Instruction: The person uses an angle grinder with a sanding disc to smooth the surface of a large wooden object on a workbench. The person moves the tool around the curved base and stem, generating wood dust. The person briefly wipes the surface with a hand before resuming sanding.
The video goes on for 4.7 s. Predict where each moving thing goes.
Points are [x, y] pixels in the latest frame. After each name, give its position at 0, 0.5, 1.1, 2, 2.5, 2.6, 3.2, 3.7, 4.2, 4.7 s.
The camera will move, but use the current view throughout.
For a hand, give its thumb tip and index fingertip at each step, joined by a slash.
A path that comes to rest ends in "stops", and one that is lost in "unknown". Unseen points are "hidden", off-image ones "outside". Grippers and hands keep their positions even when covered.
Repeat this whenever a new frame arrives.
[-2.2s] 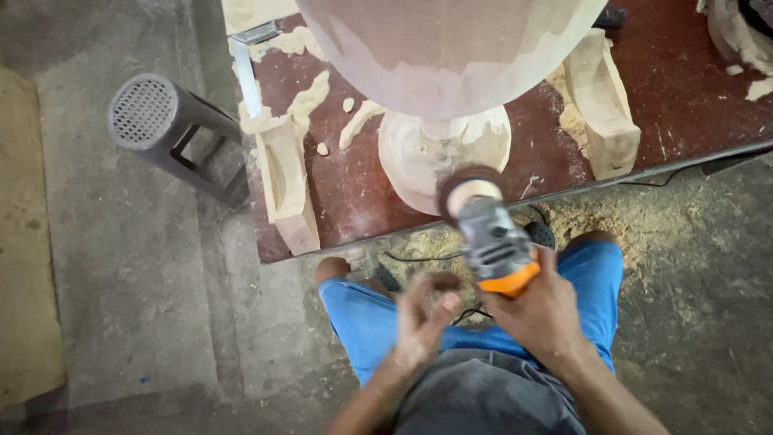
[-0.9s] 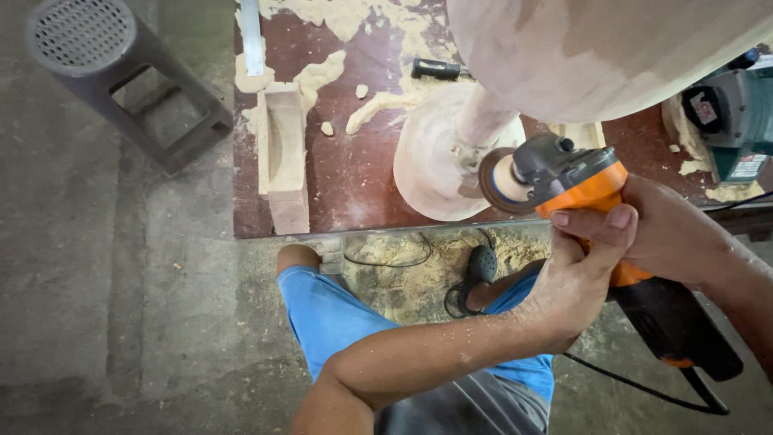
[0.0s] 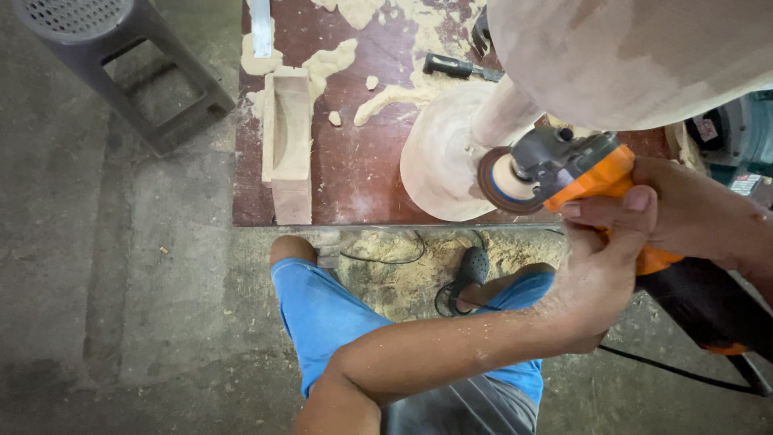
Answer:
orange and black angle grinder: [616, 208] [653, 209] [646, 200] [564, 187] [624, 206] [634, 207] [638, 216] [665, 195] [625, 217] [632, 214]
left hand: [641, 197]/[596, 186] [683, 203]/[630, 196] [679, 184]/[633, 191] [580, 184]/[541, 194] [656, 199]/[601, 192] [663, 197]/[615, 182] [688, 239]/[649, 202] [705, 190]/[633, 193] [654, 228]/[600, 206] [658, 274]/[667, 208]
right hand: [574, 209]/[581, 207] [608, 206]/[608, 205] [599, 195]/[599, 186] [512, 194]/[529, 188] [582, 213]/[586, 197] [593, 209]/[598, 198] [587, 228]/[600, 218] [616, 194]/[615, 186] [586, 250]/[566, 226] [584, 219]/[585, 204]

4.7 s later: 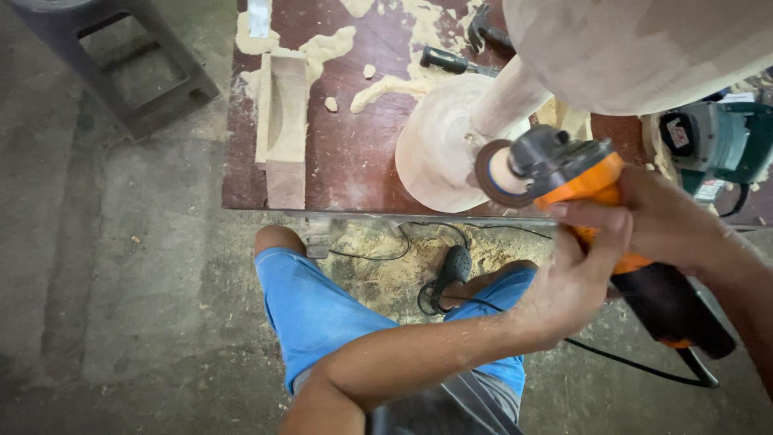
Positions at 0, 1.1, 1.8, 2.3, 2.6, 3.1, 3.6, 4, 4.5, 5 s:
orange and black angle grinder: [599, 213] [536, 196] [607, 224] [546, 224] [554, 223] [543, 246] [504, 188] [544, 226] [586, 247] [510, 233]
left hand: [621, 267]/[630, 208] outside/[542, 388] [530, 418]/[541, 384] [535, 264]/[534, 244] [550, 237]/[541, 217] [542, 266]/[540, 249] [491, 188]/[497, 176] [545, 234]/[530, 220] [582, 280]/[591, 239] [495, 243]/[485, 231]
right hand: [557, 216]/[557, 204] [488, 191]/[504, 174] [567, 219]/[577, 211] [504, 227]/[521, 216] [516, 219]/[516, 208] [504, 247]/[511, 220] [464, 186]/[477, 175] [503, 226]/[520, 205] [557, 235]/[565, 217] [474, 230]/[485, 207]

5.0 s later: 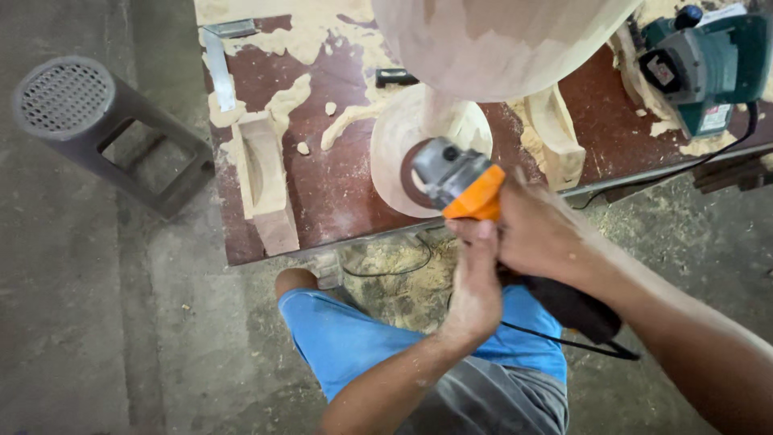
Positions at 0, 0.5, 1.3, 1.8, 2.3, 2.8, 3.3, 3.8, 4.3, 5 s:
orange and black angle grinder: [498, 217] [579, 216] [450, 237] [520, 230] [414, 215] [441, 237] [500, 262] [451, 228] [506, 245] [475, 250]
left hand: [485, 231]/[482, 219] [581, 246]/[584, 207] [423, 246]/[456, 233] [511, 244]/[513, 237] [392, 231]/[403, 212] [419, 252]/[436, 233] [490, 281]/[497, 260] [432, 245]/[449, 232] [516, 273]/[508, 268] [479, 258]/[492, 244]
right hand: [453, 226]/[465, 199] [529, 216]/[546, 200] [445, 247]/[470, 216] [490, 230]/[523, 209] [392, 226]/[425, 193] [432, 242]/[465, 216] [476, 260]/[520, 252] [420, 233]/[444, 210] [470, 254]/[496, 227] [475, 267]/[497, 239]

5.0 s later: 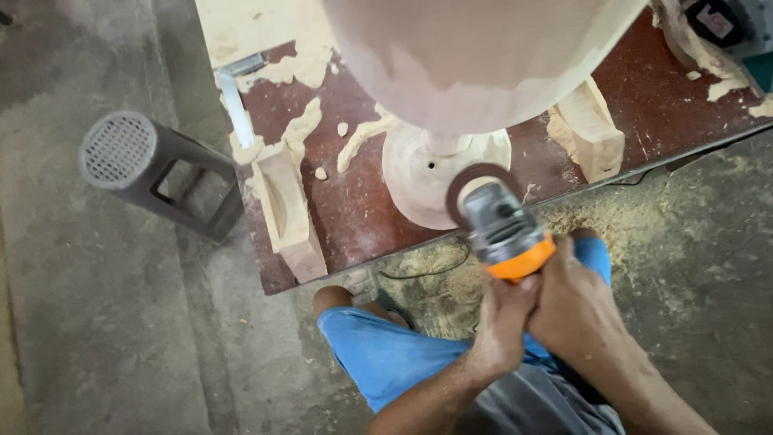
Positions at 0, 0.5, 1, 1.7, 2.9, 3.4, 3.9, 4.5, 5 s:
orange and black angle grinder: [525, 266] [474, 259] [486, 255] [563, 268] [537, 270] [443, 262] [552, 262] [432, 280] [512, 280]
left hand: [530, 278]/[545, 258] [481, 265]/[483, 264] [487, 267]/[493, 241] [568, 288]/[564, 273] [542, 289]/[547, 267] [436, 273]/[455, 248] [558, 281]/[566, 272] [444, 300]/[447, 269] [521, 302]/[531, 284]
right hand: [527, 285]/[549, 250] [476, 281]/[502, 247] [494, 274]/[515, 246] [528, 268]/[574, 248] [503, 278]/[548, 255] [450, 284]/[469, 251] [520, 270]/[565, 249] [443, 305]/[456, 269] [490, 299]/[530, 260]

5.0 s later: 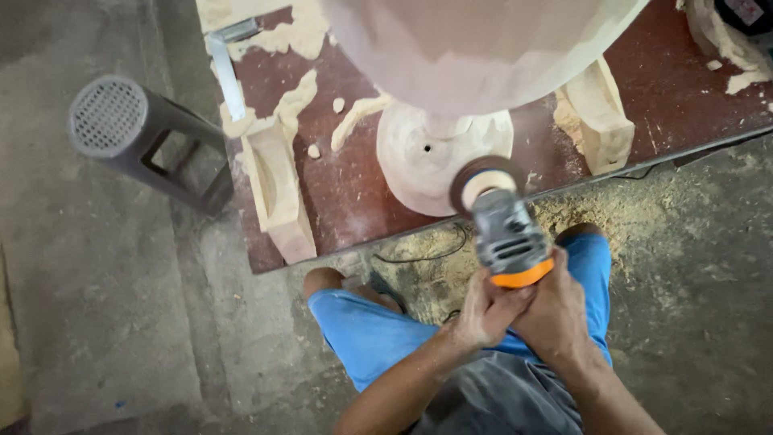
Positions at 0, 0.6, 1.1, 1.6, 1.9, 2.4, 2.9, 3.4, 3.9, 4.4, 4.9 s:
orange and black angle grinder: [519, 266] [437, 257] [517, 255] [448, 260] [459, 264] [490, 271] [458, 273] [534, 253] [422, 257] [467, 270] [505, 268]
left hand: [528, 289]/[540, 271] [452, 278]/[449, 243] [530, 273]/[539, 244] [468, 277]/[463, 247] [477, 286]/[476, 249] [501, 296]/[503, 266] [471, 297]/[472, 272] [541, 285]/[540, 260] [428, 291]/[448, 251] [486, 297]/[492, 257] [525, 296]/[525, 268]
right hand: [495, 284]/[540, 246] [446, 280]/[460, 241] [502, 278]/[546, 248] [459, 296]/[473, 250] [465, 304]/[484, 246] [470, 294]/[503, 253] [450, 295]/[477, 250] [495, 265]/[531, 247] [430, 279]/[449, 238] [470, 288]/[488, 245] [489, 281]/[523, 243]

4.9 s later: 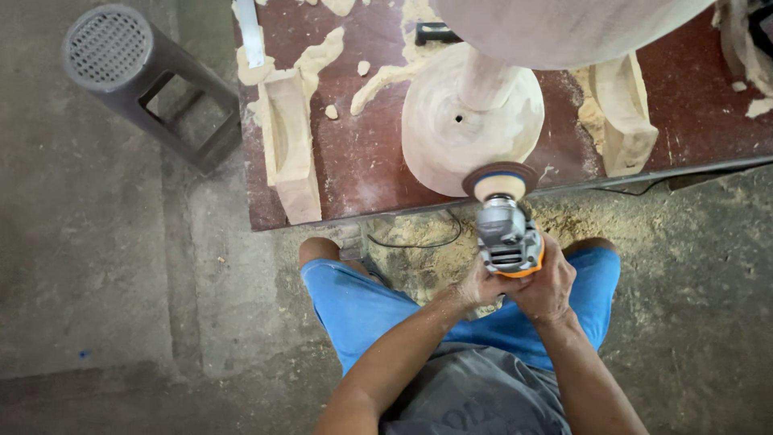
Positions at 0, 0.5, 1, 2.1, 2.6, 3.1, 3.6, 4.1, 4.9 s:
orange and black angle grinder: [512, 251] [528, 254] [457, 239] [501, 251] [446, 238] [512, 251] [508, 255] [498, 242] [534, 264]
left hand: [528, 282]/[530, 255] [534, 286]/[536, 254] [466, 266]/[472, 233] [507, 288]/[509, 246] [455, 272]/[465, 234] [525, 283]/[526, 256] [522, 290]/[528, 247] [509, 277]/[519, 237] [551, 300]/[560, 261]
right hand: [497, 262]/[535, 228] [502, 266]/[551, 234] [464, 264]/[490, 215] [488, 274]/[521, 234] [460, 258]/[487, 212] [501, 278]/[537, 228] [504, 282]/[537, 230] [498, 270]/[527, 215] [524, 293]/[565, 234]

